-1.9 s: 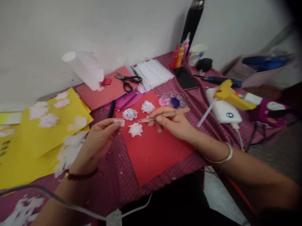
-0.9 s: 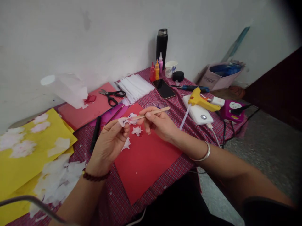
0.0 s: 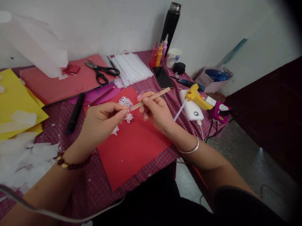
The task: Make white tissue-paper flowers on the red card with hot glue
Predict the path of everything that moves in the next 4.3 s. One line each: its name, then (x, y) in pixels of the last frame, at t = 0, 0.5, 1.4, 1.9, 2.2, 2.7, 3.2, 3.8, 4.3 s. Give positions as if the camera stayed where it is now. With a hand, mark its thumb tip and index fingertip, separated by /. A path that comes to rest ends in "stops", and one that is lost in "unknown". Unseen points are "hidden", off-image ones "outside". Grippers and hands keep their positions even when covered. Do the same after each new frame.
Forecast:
wooden craft stick: (149, 99) (147, 100) (139, 107) (144, 105) (141, 109) (140, 109) (142, 109) (140, 110) (142, 109)
small white tissue square: (128, 111) (130, 116) (128, 117) (127, 119) (127, 119) (127, 119) (127, 119) (127, 119) hidden
small white tissue square: hidden hidden hidden hidden hidden hidden hidden (21, 132) (114, 120)
left hand: (128, 111)/(129, 113) (126, 123)/(126, 128) (122, 121)/(122, 124) (122, 122)/(124, 125) (81, 136)/(88, 134) outside (1, 131)/(4, 132) (17, 133)/(24, 138) (117, 123)/(117, 123)
right hand: (140, 94)/(140, 101) (137, 98)/(140, 103) (131, 110)/(131, 115) (133, 107)/(136, 113) (129, 114)/(132, 120) (130, 114)/(130, 119) (130, 114)/(130, 122) (128, 116)/(130, 125) (132, 110)/(126, 114)

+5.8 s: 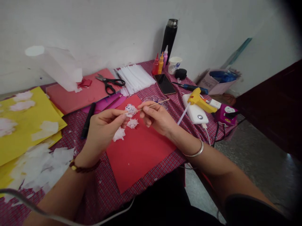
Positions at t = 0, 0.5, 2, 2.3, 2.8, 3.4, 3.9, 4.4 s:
wooden craft stick: (151, 105) (149, 106) (141, 116) (140, 117) (141, 116) (141, 116) (142, 115) (146, 121)
small white tissue square: (130, 115) (131, 119) (131, 123) stops
left hand: (127, 116)/(129, 115) (130, 124)/(132, 114) (125, 128)/(132, 125) (125, 128)/(132, 126) (125, 128)/(133, 125) (125, 127)/(132, 123) (125, 127)/(132, 124) (113, 143)/(122, 138)
right hand: (143, 107)/(139, 108) (140, 107)/(139, 113) (134, 121)/(133, 126) (134, 122)/(133, 125) (136, 118)/(135, 123) (135, 119)/(133, 123) (135, 118)/(133, 123) (135, 126)/(131, 128)

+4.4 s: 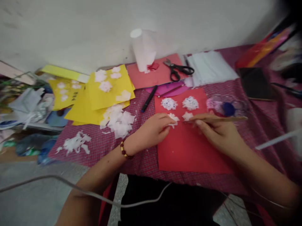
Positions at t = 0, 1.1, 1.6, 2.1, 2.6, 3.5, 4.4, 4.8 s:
wooden craft stick: (215, 119) (220, 113) (224, 115) (230, 113) (275, 111) (244, 102) (246, 102) (230, 107)
small white tissue square: hidden hidden (118, 129) (160, 114) (198, 104) (203, 106) (212, 109) (196, 116)
left hand: (168, 126)/(177, 125) (91, 141)/(95, 136) (117, 133)/(120, 133) (161, 115)/(157, 111) (201, 110)/(197, 109) (206, 109)/(208, 109) (206, 111)/(214, 110) (194, 115)/(191, 121)
right hand: (197, 120)/(189, 120) (200, 116)/(196, 121) (201, 118)/(198, 128) (211, 113)/(201, 118) (251, 104)/(230, 107) (243, 97)/(227, 101) (241, 96)/(223, 106) (211, 105)/(208, 111)

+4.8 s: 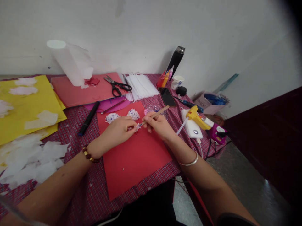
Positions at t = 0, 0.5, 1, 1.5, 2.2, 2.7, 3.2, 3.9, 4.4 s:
wooden craft stick: (154, 116) (150, 119) (148, 121) (149, 121) (149, 121) (147, 123) stops
left hand: (136, 127)/(135, 132) (128, 127)/(134, 127) stops
right hand: (143, 116)/(144, 121) (139, 122)/(141, 128) (136, 125)/(138, 130) (138, 124)/(139, 130) (139, 123)/(140, 130) (137, 126)/(140, 132) (138, 126)/(139, 131) (136, 127)/(137, 132) (136, 128)/(136, 133)

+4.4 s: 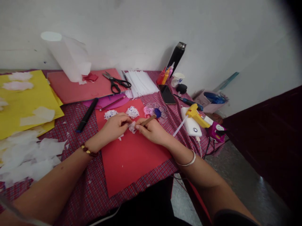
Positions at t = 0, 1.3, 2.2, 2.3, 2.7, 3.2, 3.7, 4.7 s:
wooden craft stick: (146, 122) (143, 128) (148, 123) (155, 117) (152, 114) (150, 118) (149, 118) (148, 116)
right hand: (135, 126)/(135, 131) (134, 131)/(132, 134) (136, 126)/(135, 130) (139, 120)/(139, 125) (140, 116)/(140, 124) (137, 121)/(138, 126) stops

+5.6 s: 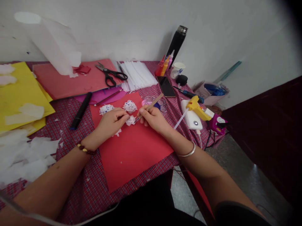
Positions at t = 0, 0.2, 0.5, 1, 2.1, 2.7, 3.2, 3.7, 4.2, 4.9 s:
wooden craft stick: (149, 107) (151, 106) (148, 107) (146, 111) (152, 108) (149, 109) (151, 111) (151, 112) (151, 112) (157, 115)
small white tissue square: hidden hidden hidden hidden hidden hidden hidden hidden (41, 145) (83, 129)
left hand: (128, 116)/(126, 123) (129, 116)/(126, 122) (129, 116)/(126, 122) (128, 116)/(126, 122) (129, 116)/(127, 121) (118, 110)/(115, 119) outside (26, 154)/(33, 152) (44, 148)/(48, 144) (83, 132)/(80, 127)
right hand: (137, 110)/(138, 117) (140, 106)/(141, 114) (137, 109)/(139, 117) (134, 111)/(134, 118) (139, 108)/(138, 115) (137, 110)/(137, 117) (135, 113)/(136, 121) (135, 115)/(137, 124) (134, 116)/(136, 123) (140, 118)/(134, 119)

